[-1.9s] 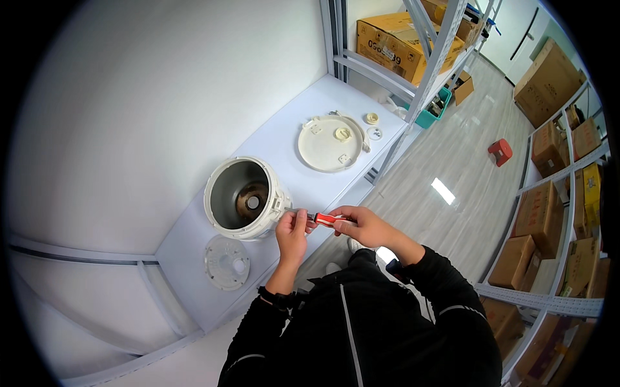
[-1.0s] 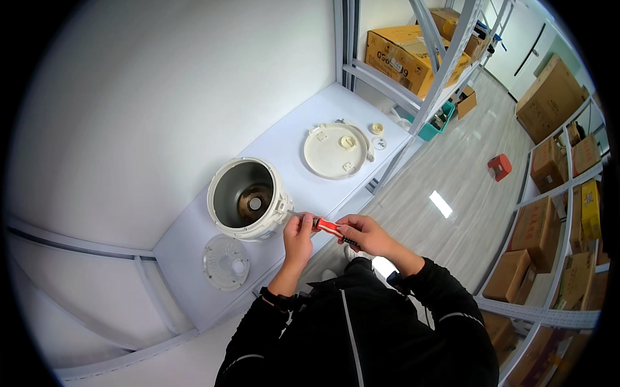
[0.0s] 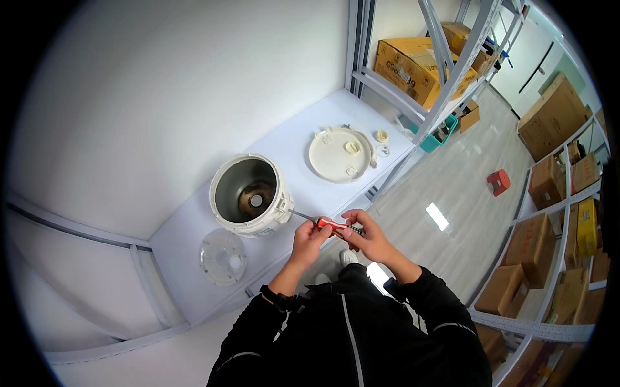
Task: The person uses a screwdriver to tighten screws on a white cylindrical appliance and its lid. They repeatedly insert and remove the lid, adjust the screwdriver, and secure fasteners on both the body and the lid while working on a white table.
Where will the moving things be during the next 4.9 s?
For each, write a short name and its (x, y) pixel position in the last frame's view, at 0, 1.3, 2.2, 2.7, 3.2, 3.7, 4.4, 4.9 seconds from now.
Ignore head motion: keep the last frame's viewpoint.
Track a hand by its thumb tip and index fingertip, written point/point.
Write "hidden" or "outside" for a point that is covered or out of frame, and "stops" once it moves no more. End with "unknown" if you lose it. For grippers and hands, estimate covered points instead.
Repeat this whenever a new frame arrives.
red-handled screwdriver: (325, 223) (324, 224) (325, 222) (327, 224) (325, 222) (334, 224) (355, 207) (309, 196)
left hand: (329, 226)/(330, 222) (329, 228)/(329, 217) (329, 225)/(329, 217) (323, 220)/(325, 216) (288, 210)/(300, 209) (298, 211)/(306, 209) (301, 212)/(304, 207) (277, 243)/(271, 230)
right hand: (343, 231)/(342, 223) (342, 238)/(339, 227) (342, 237)/(338, 221) (342, 243)/(338, 225) (345, 243)/(338, 224) (356, 244)/(346, 224) (362, 214)/(362, 205) (310, 209)/(290, 191)

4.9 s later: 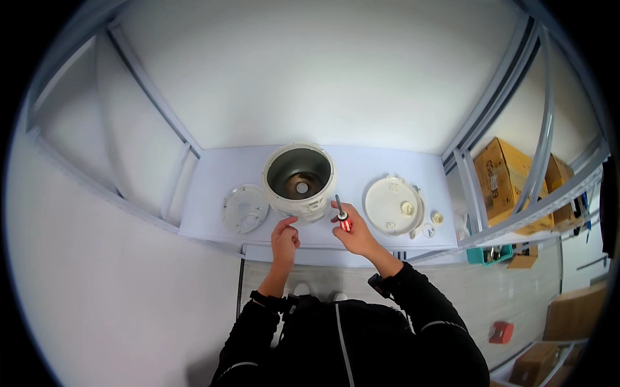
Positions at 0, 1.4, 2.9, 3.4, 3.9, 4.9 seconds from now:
red-handled screwdriver: (343, 218) (340, 204) (341, 203) (340, 204) (342, 206) (338, 202)
small white plastic latch: (315, 206) (315, 218) (320, 218) (315, 211) (316, 211) (314, 205)
left hand: (291, 232)/(295, 219) (312, 224)/(303, 221) (311, 223)/(302, 223) (311, 219)/(299, 220) (311, 221)/(300, 221) (316, 214)/(300, 196)
right hand: (336, 228)/(332, 202) (328, 218)/(329, 210) (326, 216)/(330, 211) stops

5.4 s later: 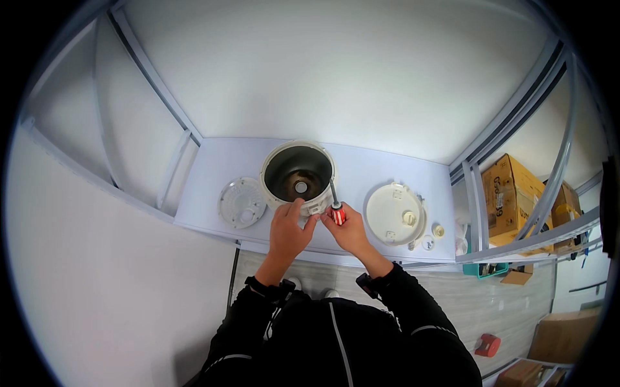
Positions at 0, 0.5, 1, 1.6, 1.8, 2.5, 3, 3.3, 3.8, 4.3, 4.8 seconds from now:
red-handled screwdriver: (337, 209) (340, 210) (337, 240) (351, 247) (356, 249) (380, 242) (372, 247) (376, 244) (374, 246) (373, 246) (356, 249)
left hand: (315, 216)/(301, 200) (315, 217)/(299, 196) (321, 220)/(335, 221) (339, 222)/(360, 229) (345, 224)/(366, 231) (357, 240)/(363, 243) (354, 238)/(358, 240) (331, 219)/(336, 220) (338, 223)/(343, 222) (334, 224)/(340, 225) (319, 220)/(326, 222)
right hand: (322, 216)/(329, 215) (326, 218)/(331, 214) (331, 250)/(333, 238) (346, 253)/(349, 245) (353, 254)/(357, 247) (370, 249)/(371, 243) (365, 250)/(366, 241) (367, 255)/(373, 240) (368, 258)/(374, 246) (367, 259)/(375, 244) (370, 273)/(368, 254)

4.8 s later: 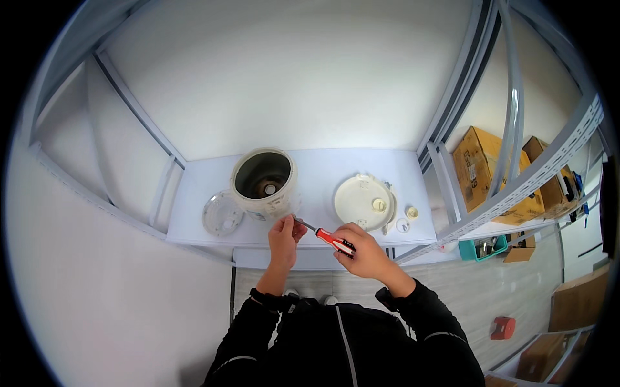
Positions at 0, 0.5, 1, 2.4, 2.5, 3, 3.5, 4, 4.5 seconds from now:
red-handled screwdriver: (324, 235) (313, 238) (308, 238) stops
left hand: (288, 215)/(295, 217) (286, 215)/(292, 216) (287, 212)/(292, 215) (304, 232)/(310, 232) (305, 236)/(312, 234) (309, 239)/(317, 235) (310, 245)/(318, 237) stops
right hand: (337, 254)/(331, 235) (322, 259)/(316, 243) (312, 259)/(310, 242) (317, 252)/(323, 238) (315, 252)/(324, 236) (317, 255)/(319, 249) (313, 255)/(313, 251) (309, 256)/(320, 243) (301, 258)/(313, 242)

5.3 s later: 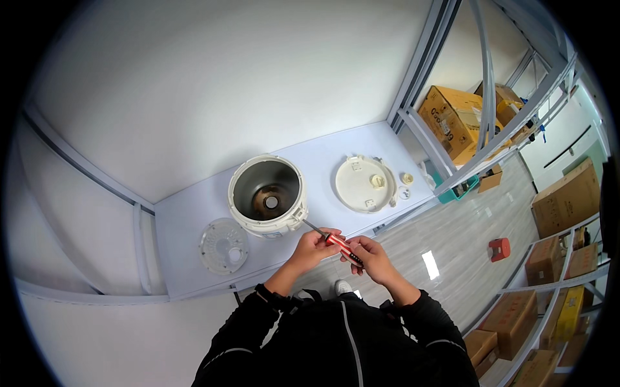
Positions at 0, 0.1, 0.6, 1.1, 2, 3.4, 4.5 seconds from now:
red-handled screwdriver: (330, 238) (330, 238) (331, 238) (328, 244) (315, 199) (325, 224) (262, 234)
white cylindrical cooker body: (268, 196) (268, 196) (268, 196) (268, 196) (268, 194) (299, 205) (299, 205)
left hand: (338, 246)/(339, 235) (336, 247)/(338, 236) (338, 243)/(339, 234) (333, 248)/(335, 240) (262, 215)/(229, 200) (218, 254)/(216, 252) (215, 252)/(202, 234)
right hand: (349, 246)/(344, 247) (347, 248)/(342, 250) (343, 253)/(345, 241) (340, 265)/(340, 244) (320, 214)/(307, 186) (329, 233)/(310, 221) (257, 253)/(258, 244)

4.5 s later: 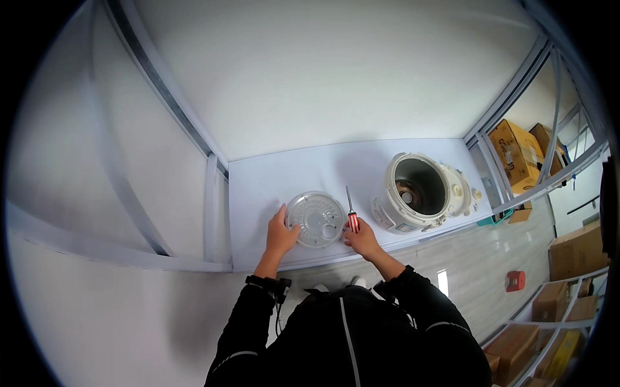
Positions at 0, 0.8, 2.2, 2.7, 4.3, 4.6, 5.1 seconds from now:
red-handled screwdriver: (353, 217) (356, 204) (440, 159) (429, 159) (432, 164) stops
round metal inner lid: (316, 219) (314, 221) (428, 185) (425, 185) (428, 186) (425, 186) (422, 187)
left hand: (297, 226)/(283, 205) (297, 244)/(282, 217) (422, 219)/(380, 186) (423, 221)/(379, 194) (420, 219)/(378, 195) (415, 220)/(377, 194) (408, 224)/(376, 194)
right hand: (344, 235)/(345, 225) (349, 221)/(348, 212) (438, 176)/(435, 167) (432, 175)/(425, 162) stops

